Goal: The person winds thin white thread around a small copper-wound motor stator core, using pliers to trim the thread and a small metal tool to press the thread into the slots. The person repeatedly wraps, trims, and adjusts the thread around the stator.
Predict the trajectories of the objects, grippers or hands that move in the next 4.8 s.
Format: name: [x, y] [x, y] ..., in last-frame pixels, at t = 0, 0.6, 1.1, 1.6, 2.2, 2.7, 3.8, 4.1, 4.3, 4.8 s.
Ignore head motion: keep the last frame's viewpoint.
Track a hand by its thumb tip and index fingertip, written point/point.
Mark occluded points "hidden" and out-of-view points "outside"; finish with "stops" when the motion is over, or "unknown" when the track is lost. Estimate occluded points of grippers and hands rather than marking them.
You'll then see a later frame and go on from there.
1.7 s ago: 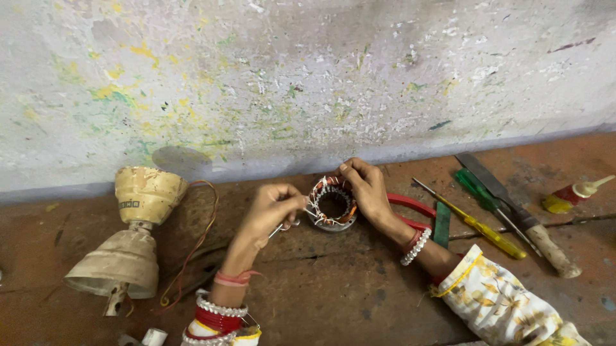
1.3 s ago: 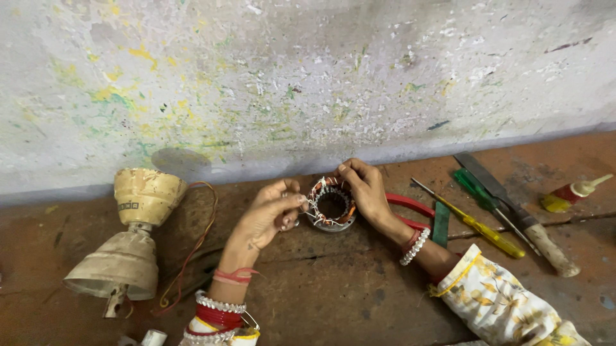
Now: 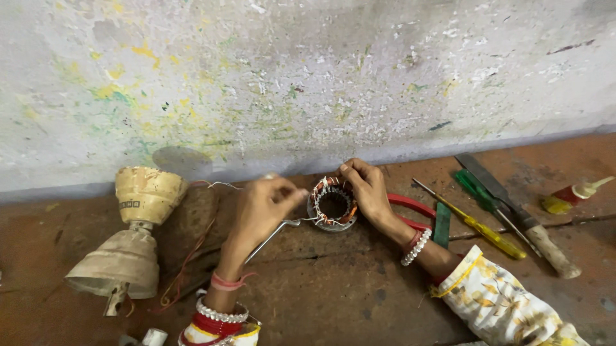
thin white thread: [226, 185] [246, 193] [245, 194] [293, 186] [244, 196] stops
left hand: [304, 195]/[295, 192] [314, 219]/[308, 219] [314, 216]/[311, 222] [286, 181]/[286, 176] [311, 190]/[316, 181] [310, 190]/[308, 188] [305, 188]/[304, 185] [309, 182]/[313, 176] [307, 180]/[309, 176] [297, 181]/[303, 187]
right hand: [345, 166]/[342, 178] [337, 182]/[325, 174] [326, 201]/[317, 185] [339, 182]/[360, 177] [350, 168]/[354, 177] stops

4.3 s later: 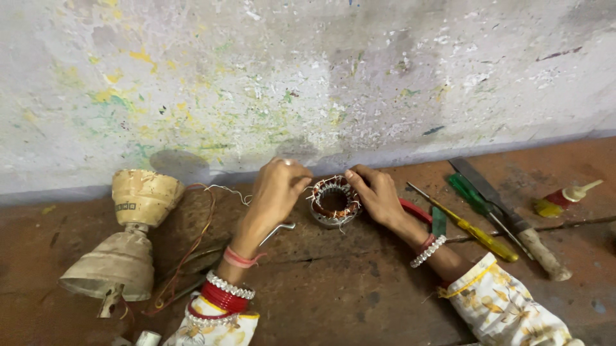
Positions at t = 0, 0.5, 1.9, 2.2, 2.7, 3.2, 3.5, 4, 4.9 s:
red-handled pliers: [415, 210] [415, 210] [394, 215] [390, 211] [386, 158] [345, 158] [340, 160] [338, 162] [335, 165]
right hand: [349, 172]/[351, 178] [351, 172]/[352, 177] [374, 203]/[385, 179] [386, 228]/[389, 181] [390, 173]/[385, 161] [367, 144]/[352, 141] [351, 147]/[342, 154] [349, 147]/[335, 154] [346, 150]/[351, 151]

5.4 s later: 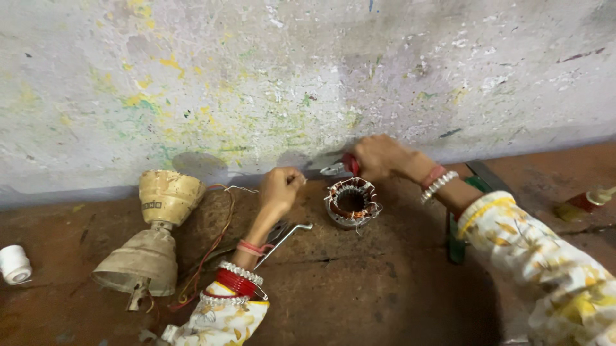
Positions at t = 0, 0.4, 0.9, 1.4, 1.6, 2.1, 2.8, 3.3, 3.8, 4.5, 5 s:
red-handled pliers: [354, 162] [381, 186] [424, 218] stops
thin white thread: [250, 189] [251, 190] [259, 195] [262, 193] [262, 192] [261, 195] [262, 196] [254, 191] [262, 193] stops
left hand: [300, 178]/[303, 180] [314, 178]/[315, 175] [328, 183]/[325, 188] [326, 186]/[327, 182] [328, 185]/[326, 183] [322, 183]/[322, 181] [321, 180]/[322, 187] [332, 179]/[325, 183] [316, 180]/[319, 189] [326, 187]/[328, 188] [322, 189]/[323, 189]
right hand: [362, 167]/[361, 166] [397, 192]/[404, 193] [369, 173]/[372, 174] [356, 175]/[352, 175] [355, 176]/[352, 176] [356, 178]/[352, 176] stops

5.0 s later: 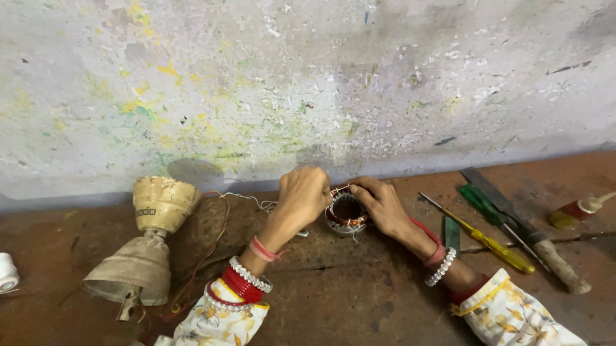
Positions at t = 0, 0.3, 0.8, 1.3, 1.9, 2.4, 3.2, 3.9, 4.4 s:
left hand: [320, 194]/[321, 194] [323, 196]/[319, 198] [312, 198]/[327, 175] [314, 197]/[338, 184] [310, 198]/[329, 189] [326, 199]/[324, 196] [347, 189]/[351, 190] stops
right hand: [354, 187]/[350, 183] [354, 187]/[350, 183] [326, 239]/[345, 211] [328, 235]/[343, 211] [351, 232]/[343, 212] [361, 199]/[346, 178] [359, 185]/[352, 178] [364, 182]/[358, 178] [362, 183]/[357, 180]

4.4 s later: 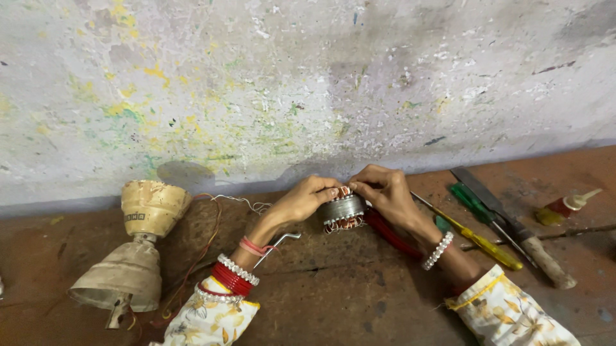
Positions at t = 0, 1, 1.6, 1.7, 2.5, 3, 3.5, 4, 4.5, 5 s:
copper-wound stator core: [343, 210] [334, 216] [336, 221] [338, 219] [336, 214] [334, 221] [335, 227] [334, 226] stops
left hand: [339, 192]/[344, 194] [335, 203]/[335, 186] [342, 209]/[343, 189] [341, 209]/[345, 202] [335, 207]/[337, 199] [333, 225]/[338, 211] [330, 233]/[331, 213] [333, 228]/[333, 208] [336, 228]/[336, 208] [337, 225]/[337, 206]
right hand: [354, 186]/[349, 183] [343, 194]/[341, 192] [342, 198]/[344, 194] [347, 191]/[348, 190] [352, 193]/[347, 196] [343, 193]/[340, 199] [357, 209]/[354, 209] [347, 220]/[347, 213] [346, 210]/[334, 198] [357, 191]/[350, 201]

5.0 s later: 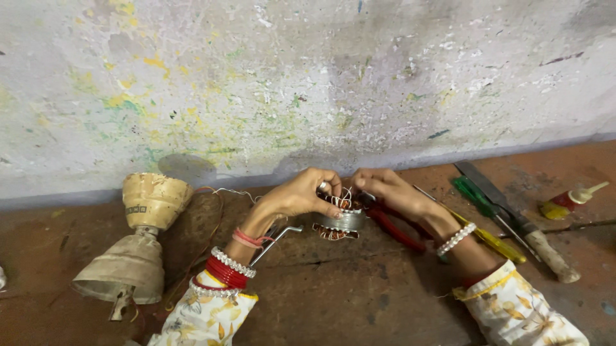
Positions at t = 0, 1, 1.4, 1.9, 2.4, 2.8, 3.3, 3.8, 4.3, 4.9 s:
copper-wound stator core: [338, 215] [338, 214] [338, 212] [330, 213] [336, 195] stops
left hand: [339, 218]/[339, 199] [337, 214]/[340, 199] [335, 213]/[340, 195] [320, 209]/[328, 188] [308, 182]/[310, 181] [310, 201]/[306, 199] [310, 198]/[308, 197] [307, 203]/[310, 197] [308, 186]/[307, 194] [308, 184]/[303, 197]
right hand: [359, 184]/[352, 194] [353, 194]/[347, 193] [351, 201]/[344, 194] [348, 229]/[338, 196] [329, 222]/[330, 205] [332, 206]/[330, 196] [330, 195]/[326, 190] [326, 196]/[328, 193] [327, 195]/[326, 190] [330, 190]/[328, 185]

